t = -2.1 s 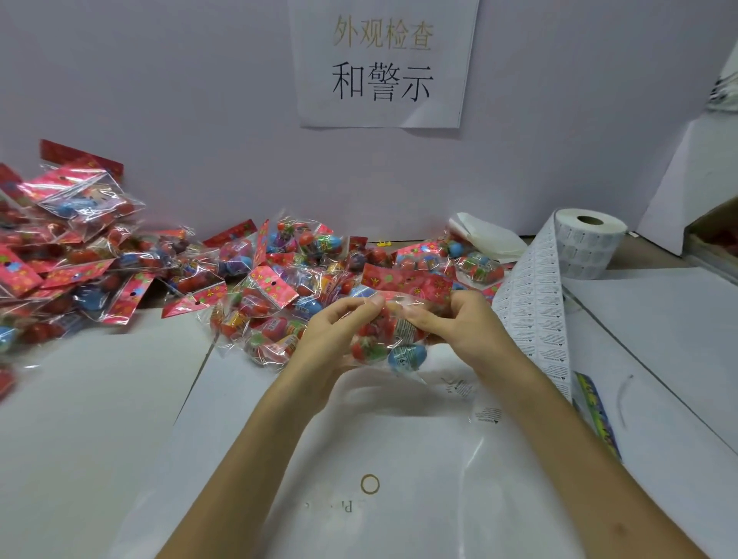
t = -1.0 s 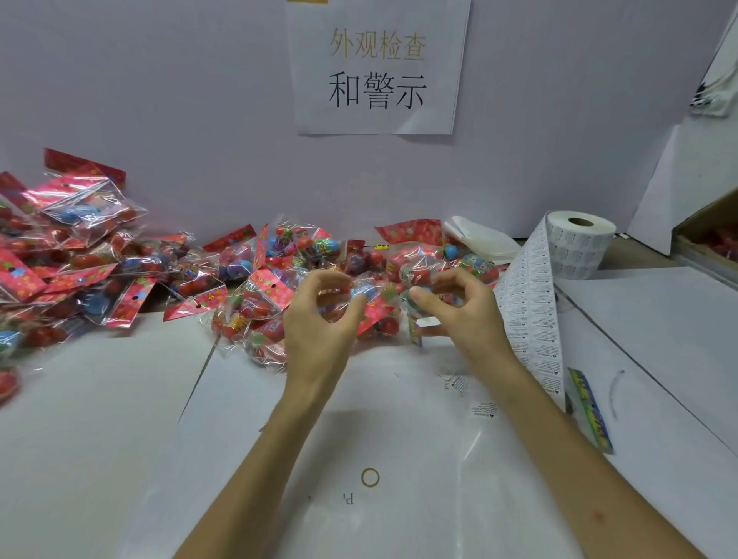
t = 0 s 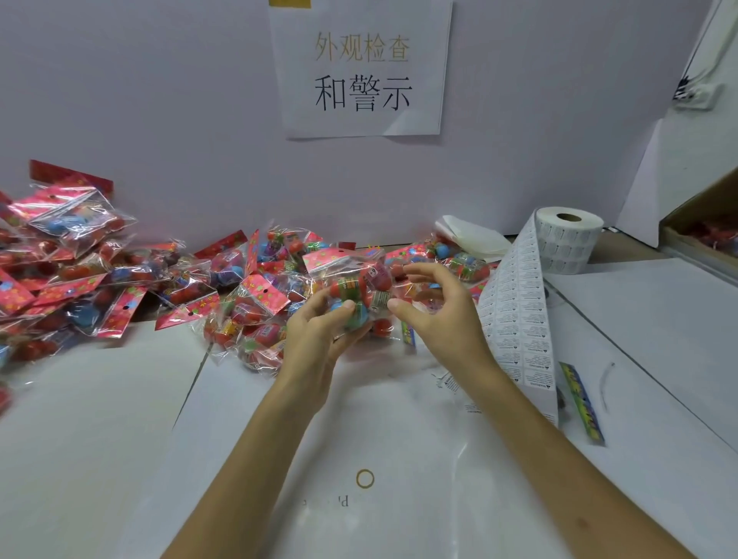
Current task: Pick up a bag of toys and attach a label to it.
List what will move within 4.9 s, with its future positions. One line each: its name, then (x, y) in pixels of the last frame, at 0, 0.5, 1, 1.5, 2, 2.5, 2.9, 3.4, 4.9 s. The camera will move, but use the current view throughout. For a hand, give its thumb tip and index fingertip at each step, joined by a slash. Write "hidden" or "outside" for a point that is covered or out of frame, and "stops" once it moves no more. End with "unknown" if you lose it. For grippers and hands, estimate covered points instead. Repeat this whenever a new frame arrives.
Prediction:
toy bag with red header: (349, 288) (394, 273) (388, 270) (353, 293) (353, 347) stops
white label strip on a roll: (519, 317) (519, 317) (519, 317) (506, 326) (460, 331) (431, 341) (427, 330) (414, 329) (412, 335)
left hand: (356, 309)/(357, 287) (366, 294)/(365, 290) (364, 294)/(377, 303) (328, 302)/(330, 307) (383, 308)/(382, 310) (422, 362)/(405, 335) (417, 340)/(389, 330) (411, 326)/(374, 321) (351, 298)/(359, 303)
right hand: (391, 301)/(401, 274) (394, 292)/(401, 290) (398, 283)/(389, 293) (493, 280)/(532, 244) (450, 305)/(456, 290) (417, 328)/(396, 322) (428, 313)/(405, 302) (401, 324)/(391, 314) (407, 321)/(400, 309)

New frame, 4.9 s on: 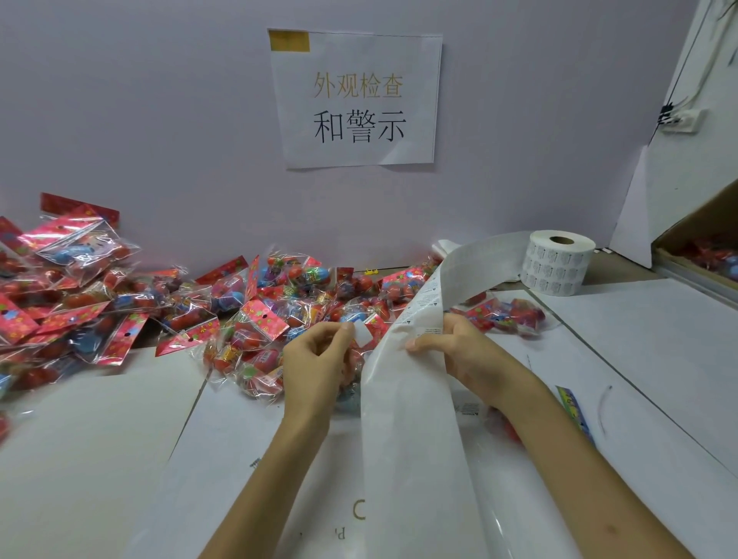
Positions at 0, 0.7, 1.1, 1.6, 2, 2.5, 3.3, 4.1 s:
toy bag with red header: (349, 380) (349, 380) (349, 380) (349, 380) (344, 365) (361, 309) (320, 306) (317, 308)
white label strip on a roll: (406, 363) (466, 339) stops
small white printed label: (361, 334) (369, 323) (381, 328) (392, 331) (372, 303) (428, 270) (366, 304) (361, 306)
left hand: (348, 324)/(356, 329) (368, 340)/(356, 306) (372, 342)/(371, 305) (315, 335)/(323, 313) (344, 344)/(319, 326) (357, 316)/(352, 314) (343, 315)/(353, 311) (343, 313)/(351, 311)
right hand: (403, 346)/(397, 334) (435, 297)/(427, 295) (386, 324)/(387, 319) (382, 343)/(376, 322) (364, 372)/(370, 294) (392, 316)/(429, 269) (401, 320)/(375, 307) (390, 325)/(371, 305)

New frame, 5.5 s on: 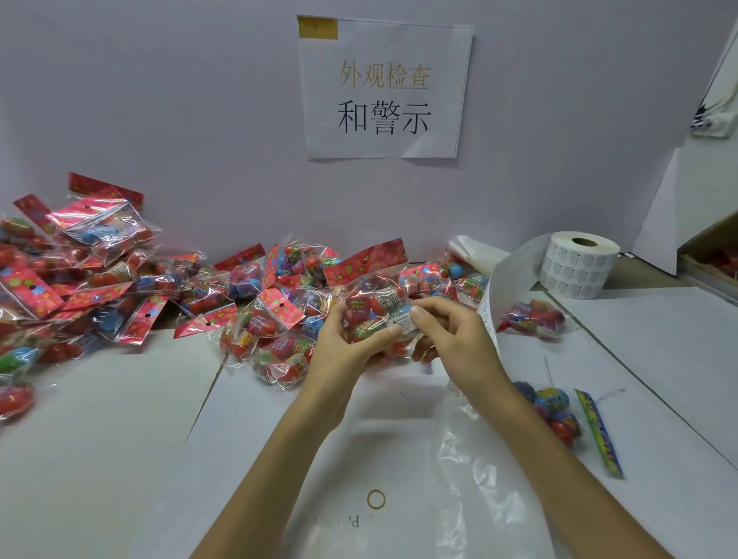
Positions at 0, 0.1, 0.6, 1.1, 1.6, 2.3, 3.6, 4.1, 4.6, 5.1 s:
toy bag with red header: (371, 297) (372, 298) (367, 296) (365, 296) (373, 298) (378, 299) (368, 296) (367, 296) (381, 305) (397, 315)
small white printed label: (404, 323) (403, 323) (398, 323) (394, 325) (397, 326) (405, 322) (399, 319) (399, 323) (404, 335) (415, 354)
left hand: (402, 329)/(376, 301) (399, 327)/(374, 300) (394, 316)/(347, 290) (390, 310)/(361, 293) (385, 308)/(366, 297) (405, 329)/(370, 302) (384, 309)/(355, 292) (383, 313)/(361, 299) (388, 326)/(372, 304) (405, 343)/(390, 316)
right hand: (413, 306)/(403, 306) (413, 307)/(403, 306) (404, 314)/(396, 305) (405, 317)/(392, 308) (405, 311)/(398, 309) (411, 304)/(405, 310) (390, 321)/(397, 305) (395, 317)/(398, 301) (407, 305)/(403, 305) (411, 313)/(410, 312)

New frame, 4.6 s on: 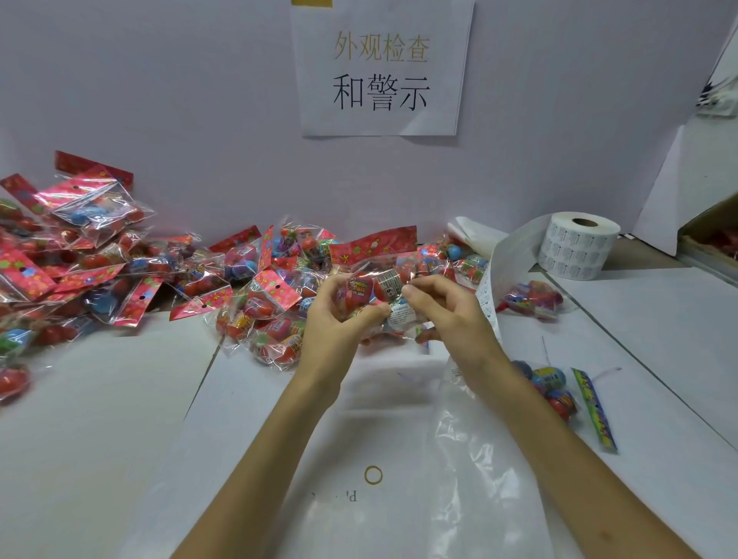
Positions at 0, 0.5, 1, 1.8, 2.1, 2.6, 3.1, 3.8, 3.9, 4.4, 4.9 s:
toy bag with red header: (378, 284) (394, 294) (407, 295) (408, 280) (407, 277) (396, 286) (404, 294) (420, 312) (429, 313) outside hidden
small white printed label: (401, 315) (412, 333) (420, 336) (386, 313) (384, 305) (378, 312) (377, 312) (381, 317) (388, 311) hidden hidden
left hand: (386, 305)/(369, 283) (403, 322)/(388, 295) (410, 322)/(393, 291) (412, 327)/(376, 289) (403, 318)/(381, 287) (396, 299)/(374, 289) (394, 303)/(373, 288) (397, 314)/(384, 302) (395, 304)/(390, 301) (363, 297)/(384, 298) (353, 303)/(356, 287)
right hand: (404, 284)/(400, 285) (409, 293)/(408, 291) (419, 294)/(426, 289) (417, 288)/(416, 288) (419, 285)/(415, 287) (425, 286)/(418, 289) (430, 300)/(431, 276) (430, 291)/(423, 283) (438, 288)/(429, 284) (635, 238)/(625, 237) (441, 299)/(444, 270)

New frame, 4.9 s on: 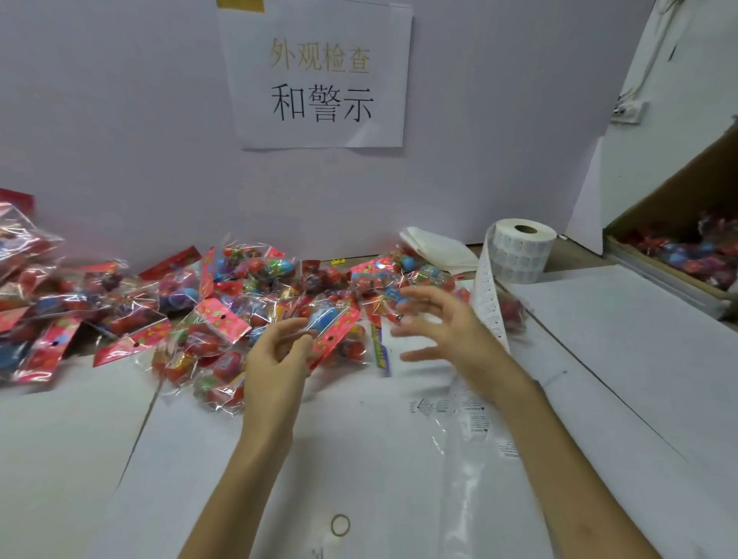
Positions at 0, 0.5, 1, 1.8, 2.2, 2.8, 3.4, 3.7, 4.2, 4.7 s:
toy bag with blue-green header: (360, 346) (361, 338) (378, 328) (363, 340) (361, 358) (346, 357) (350, 368) (363, 350) (338, 359) (346, 365)
white label strip on a roll: (484, 334) (484, 334) (484, 334) (484, 334) (484, 334) (484, 334) (484, 334) (484, 334) (482, 353) (484, 353)
left hand: (307, 334)/(310, 316) (330, 341)/(325, 321) (366, 343)/(347, 326) (378, 359)/(367, 339) (354, 332)/(365, 338) (334, 336)/(345, 335) (337, 338)/(346, 340) (370, 350)/(363, 338) (345, 347)/(305, 316) (333, 350)/(328, 320)
right hand: (399, 323)/(400, 292) (375, 345)/(372, 321) (400, 320)/(404, 295) (373, 324)/(368, 330) (364, 345)/(361, 333) (349, 345)/(353, 344) (354, 346)/(357, 346) (369, 325)/(374, 329) (447, 311)/(482, 265) (454, 321)/(505, 272)

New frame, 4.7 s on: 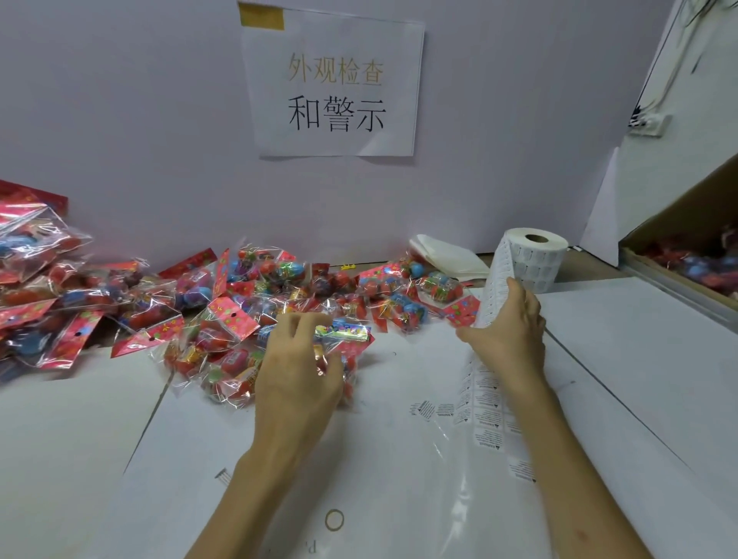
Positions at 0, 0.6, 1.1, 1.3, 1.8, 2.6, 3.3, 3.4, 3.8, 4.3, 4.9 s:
toy bag with blue-green header: (340, 355) (315, 353) stops
white label strip on a roll: (487, 357) (448, 369) (397, 367) (388, 365) (380, 367) (374, 371) (376, 373) (375, 374) (433, 342) stops
small white printed label: hidden hidden hidden hidden (374, 333) (368, 339) (373, 341) (361, 335) (320, 312) (352, 322) (356, 312)
left hand: (336, 349)/(331, 319) (363, 357)/(368, 351) (400, 369)/(375, 328) (389, 362)/(370, 328) (367, 349)/(368, 331) (368, 344)/(363, 339) (366, 341)/(370, 342) (357, 335)/(361, 335) (323, 315)/(319, 300) (321, 346)/(349, 307) (291, 343)/(288, 308)
right hand: (458, 326)/(511, 278) (429, 336)/(434, 323) (401, 335)/(382, 323) (401, 337)/(380, 328) (384, 352)/(368, 339) (374, 339)/(355, 348) (378, 345)/(362, 354) (380, 352)/(372, 362) (440, 318)/(428, 318) (370, 319)/(367, 309) (359, 347)/(356, 315)

